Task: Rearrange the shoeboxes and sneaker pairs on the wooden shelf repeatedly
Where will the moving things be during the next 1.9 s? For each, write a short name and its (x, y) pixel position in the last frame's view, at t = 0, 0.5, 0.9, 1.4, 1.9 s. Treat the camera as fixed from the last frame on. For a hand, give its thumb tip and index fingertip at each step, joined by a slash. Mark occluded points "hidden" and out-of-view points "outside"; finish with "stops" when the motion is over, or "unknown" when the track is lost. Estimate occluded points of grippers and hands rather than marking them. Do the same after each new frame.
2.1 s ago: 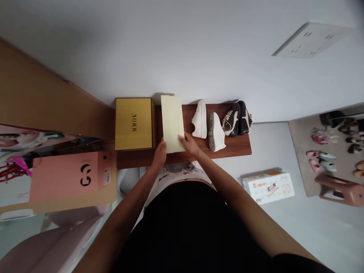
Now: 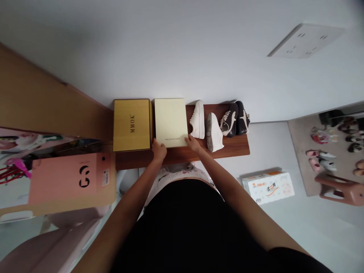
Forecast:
white sneaker: (214, 132) (213, 132) (213, 132) (215, 123) (210, 119)
left hand: (164, 144)/(155, 136) (202, 141)/(194, 128) (202, 138)/(197, 132) (204, 135)/(205, 133) (201, 134)/(200, 133)
right hand: (184, 137)/(184, 136) (216, 149)/(222, 142) (212, 149)/(215, 148) (211, 143)/(213, 140) (207, 139)/(208, 136)

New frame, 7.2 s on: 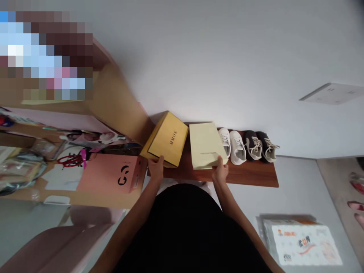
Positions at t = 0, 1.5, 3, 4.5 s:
white sneaker: (237, 147) (237, 147) (238, 155) (235, 156)
left hand: (165, 156)/(163, 155) (176, 168)/(177, 169) unknown
right hand: (219, 157)/(219, 161) (195, 176)/(191, 170) (243, 165)/(241, 170) (269, 169)/(264, 170)

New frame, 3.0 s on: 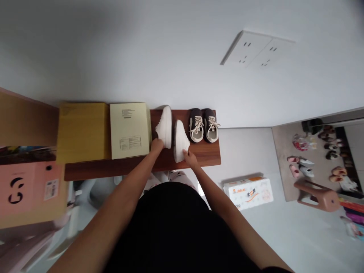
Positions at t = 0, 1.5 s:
right hand: (183, 151)/(184, 156) (211, 151)/(208, 151)

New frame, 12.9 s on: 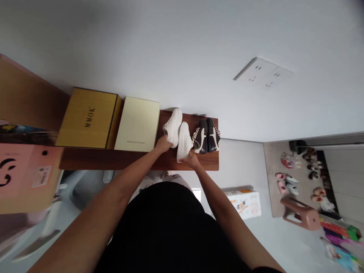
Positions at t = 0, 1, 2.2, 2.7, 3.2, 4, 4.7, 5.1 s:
gold MMOK shoebox: (89, 118) (89, 118) (89, 118) (89, 118) (89, 118) (89, 118) (58, 119) (80, 124)
cream shoebox: (138, 124) (138, 124) (138, 124) (138, 124) (138, 124) (138, 124) (137, 130) (136, 133)
white sneaker: (184, 142) (186, 128) (185, 132) stops
black sneaker with cream laces: (201, 136) (201, 136) (200, 134) (201, 131) (202, 129) (202, 132) stops
left hand: (172, 146)/(169, 140) (177, 142)/(177, 141) (202, 153)/(200, 151) unknown
right hand: (180, 160)/(183, 154) (179, 147)/(180, 143) (210, 150)/(213, 150) (213, 148)/(215, 146) (211, 146)/(212, 144) (170, 168)/(170, 163) (140, 147)/(151, 148) (120, 162)/(121, 163)

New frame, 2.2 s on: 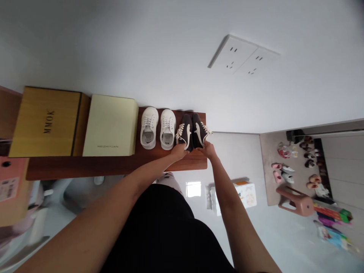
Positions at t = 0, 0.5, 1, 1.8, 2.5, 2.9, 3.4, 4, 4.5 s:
gold MMOK shoebox: (49, 122) (49, 122) (49, 122) (49, 122) outside (36, 131) (44, 130) (40, 130) (40, 130)
cream shoebox: (111, 126) (111, 126) (111, 126) (111, 126) (104, 135) (107, 136) (112, 131) (107, 132) (100, 131)
right hand: (196, 149)/(200, 148) (200, 147)/(202, 144) (198, 144)/(199, 142) (149, 173)/(149, 167) (106, 155)/(123, 153) (92, 170)/(94, 170) (103, 169)/(101, 163) (101, 165)/(104, 154) (153, 154)/(158, 146)

